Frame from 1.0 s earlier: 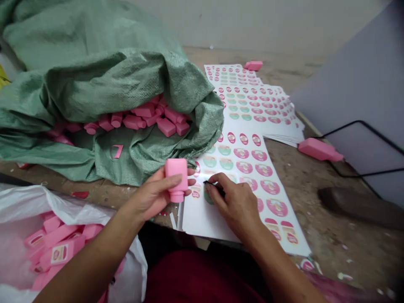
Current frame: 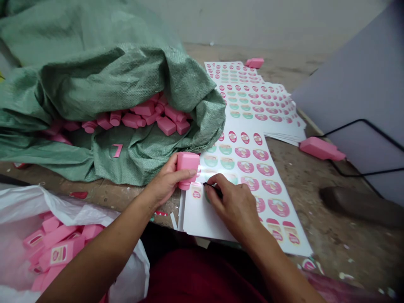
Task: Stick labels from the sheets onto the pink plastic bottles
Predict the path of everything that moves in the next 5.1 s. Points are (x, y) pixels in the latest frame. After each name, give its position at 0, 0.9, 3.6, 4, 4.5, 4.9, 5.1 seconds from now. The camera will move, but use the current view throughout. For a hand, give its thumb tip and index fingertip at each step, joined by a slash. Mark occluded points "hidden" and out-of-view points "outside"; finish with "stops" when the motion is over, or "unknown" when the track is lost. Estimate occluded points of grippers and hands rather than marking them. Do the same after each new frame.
black craft knife: (215, 188) (259, 198) (271, 224) (270, 228) (266, 226) stops
pink plastic bottle: (187, 169) (201, 197) hidden hidden hidden hidden hidden
pink plastic bottle: hidden hidden (126, 130) (222, 197) (227, 197) stops
pink and cream label: (196, 192) (235, 211) hidden hidden hidden hidden hidden
left hand: (197, 171)/(192, 159) (215, 194)/(203, 172) (137, 133)/(126, 120) (228, 195)/(223, 179) (237, 200)/(230, 184) stops
right hand: (210, 185)/(209, 186) (234, 197)/(244, 191) (265, 221)/(255, 216) (261, 221)/(256, 221) (255, 219)/(252, 222) stops

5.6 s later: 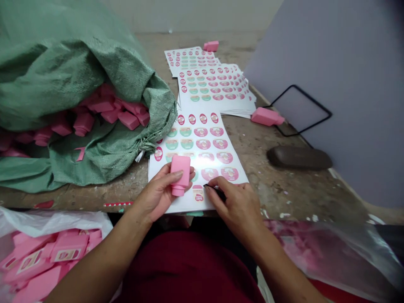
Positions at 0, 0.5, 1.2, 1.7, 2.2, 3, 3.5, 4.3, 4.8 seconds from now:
black craft knife: (217, 191) (220, 192) (234, 186) (217, 183) (214, 182) (213, 177) (227, 177) (245, 176) (232, 192)
pink plastic bottle: (180, 174) (181, 174) (184, 185) (190, 194) (190, 193) (190, 201) (39, 238) hidden hidden
pink plastic bottle: hidden hidden hidden hidden hidden hidden hidden (131, 140) (198, 171)
pink and cream label: (198, 194) (198, 194) (216, 194) (196, 193) (195, 191) (191, 197) (42, 235) hidden hidden
left hand: (184, 172)/(185, 163) (184, 172)/(184, 162) (190, 175)/(176, 163) (174, 166)/(185, 167) (177, 166)/(184, 168) (210, 206)/(190, 176) (67, 193)/(71, 166) (140, 133)/(142, 127) (204, 167)/(202, 158)
right hand: (209, 187)/(209, 189) (210, 188)/(208, 186) (214, 185)/(219, 183) (199, 183)/(209, 174) (198, 181)/(207, 174) (192, 177)/(197, 164) unknown

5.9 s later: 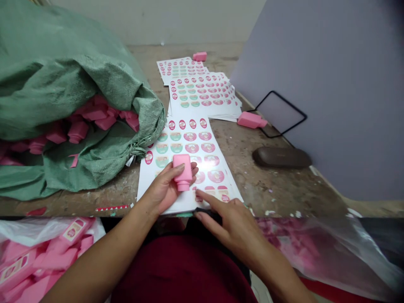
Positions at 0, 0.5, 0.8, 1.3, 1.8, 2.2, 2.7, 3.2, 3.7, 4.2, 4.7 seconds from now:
black craft knife: (208, 215) (228, 181) (217, 177) (214, 176) (212, 178) (224, 175) (235, 172) (245, 171) (238, 189) (231, 193) (229, 193)
pink plastic bottle: (182, 171) (191, 182) (191, 187) (190, 186) (190, 186) (188, 192) (71, 233) hidden hidden hidden hidden
pink plastic bottle: hidden hidden hidden hidden hidden hidden hidden hidden (160, 158) (200, 174) (202, 175)
pink and cream label: (198, 196) (207, 191) (197, 185) (195, 184) (194, 185) (190, 188) hidden hidden hidden hidden hidden
left hand: (185, 165)/(187, 160) (190, 166)/(191, 163) (179, 163)/(187, 163) (180, 165)/(186, 164) (193, 172)/(187, 165) (203, 196)/(190, 172) (88, 252)/(112, 207) (143, 124)/(140, 118) (158, 149)/(164, 146) (210, 170)/(205, 164) (215, 171)/(207, 165)
right hand: (202, 213)/(196, 198) (209, 181)/(216, 178) (200, 176)/(209, 171) (198, 175)/(205, 171) (199, 175)/(202, 172) (203, 173)/(209, 167) unknown

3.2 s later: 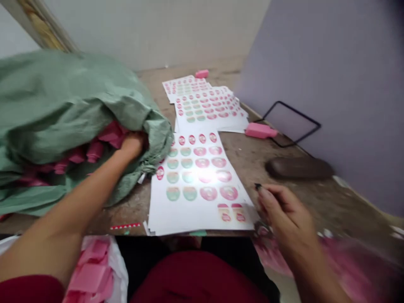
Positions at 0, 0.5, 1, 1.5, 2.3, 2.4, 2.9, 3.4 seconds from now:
black craft knife: (259, 189) (254, 209) (248, 213) (246, 212) (253, 265) (287, 260) (244, 203) (240, 203)
pink plastic bottle: hidden (173, 178) (212, 192) (214, 193) (209, 190) (210, 189) (213, 208) (214, 209)
pink and cream label: (224, 213) (224, 213) (224, 213) (224, 213) (220, 229) (245, 243) (220, 209) (219, 208)
left hand: (155, 142)/(152, 137) (171, 171)/(176, 166) (223, 189)/(217, 181) (227, 190)/(219, 182) (217, 186)/(215, 180) (218, 186)/(215, 179) (199, 183)/(214, 185) (199, 182)/(219, 186)
right hand: (261, 191)/(257, 193) (242, 206)/(238, 206) (239, 207)/(238, 211) (237, 207)/(239, 211) (236, 262)/(224, 231) (253, 259)/(242, 240) (224, 201)/(233, 191) (223, 201)/(231, 192)

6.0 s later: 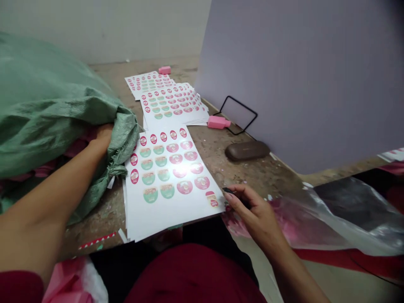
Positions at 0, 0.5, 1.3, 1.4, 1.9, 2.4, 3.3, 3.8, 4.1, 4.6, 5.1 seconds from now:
black craft knife: (235, 195) (224, 211) (234, 197) (239, 185) (224, 195) (220, 194) (220, 193) (220, 196) (235, 224) (225, 189) (216, 188)
pink plastic bottle: hidden hidden (191, 181) (194, 175) (187, 175) (191, 178) (189, 178) (189, 177) (187, 175) (195, 192) (196, 199)
pink and cream label: (212, 199) (212, 199) (212, 199) (212, 199) (212, 199) (212, 199) (212, 199) (206, 196) (205, 210) (210, 198) (199, 196)
right hand: (226, 194)/(226, 192) (214, 212)/(212, 206) (223, 197)/(218, 191) (232, 189)/(225, 186) (217, 191)/(212, 193) (214, 189)/(210, 191) (213, 189)/(210, 190) (212, 195)/(207, 186) (220, 222)/(211, 207) (210, 190)/(214, 183) (202, 188)/(206, 179)

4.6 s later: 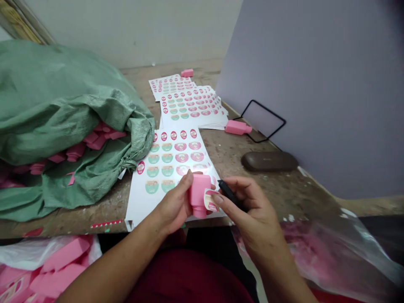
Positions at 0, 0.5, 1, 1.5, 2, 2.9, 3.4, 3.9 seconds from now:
black craft knife: (232, 195) (221, 192) (219, 191) (225, 189) (228, 183) (231, 175) (231, 171) (252, 146)
pink plastic bottle: (200, 194) (200, 201) (199, 199) (177, 205) (46, 268) hidden hidden hidden
pink and cream label: (211, 200) (203, 198) (202, 194) (176, 201) hidden hidden hidden hidden
white sticker sheet: (174, 170) (174, 170) (174, 170) (174, 170) (174, 170) (181, 170) (186, 171) (200, 161)
left hand: (192, 170)/(204, 176) (186, 174)/(204, 177) (210, 193)/(202, 177) (189, 214)/(179, 186) (43, 265)/(35, 237) (132, 197)/(126, 194) (168, 207)/(172, 191) (167, 205)/(170, 186)
right hand: (215, 194)/(220, 187) (207, 190)/(213, 181) (210, 189)/(211, 180) (211, 186)/(215, 180) unknown

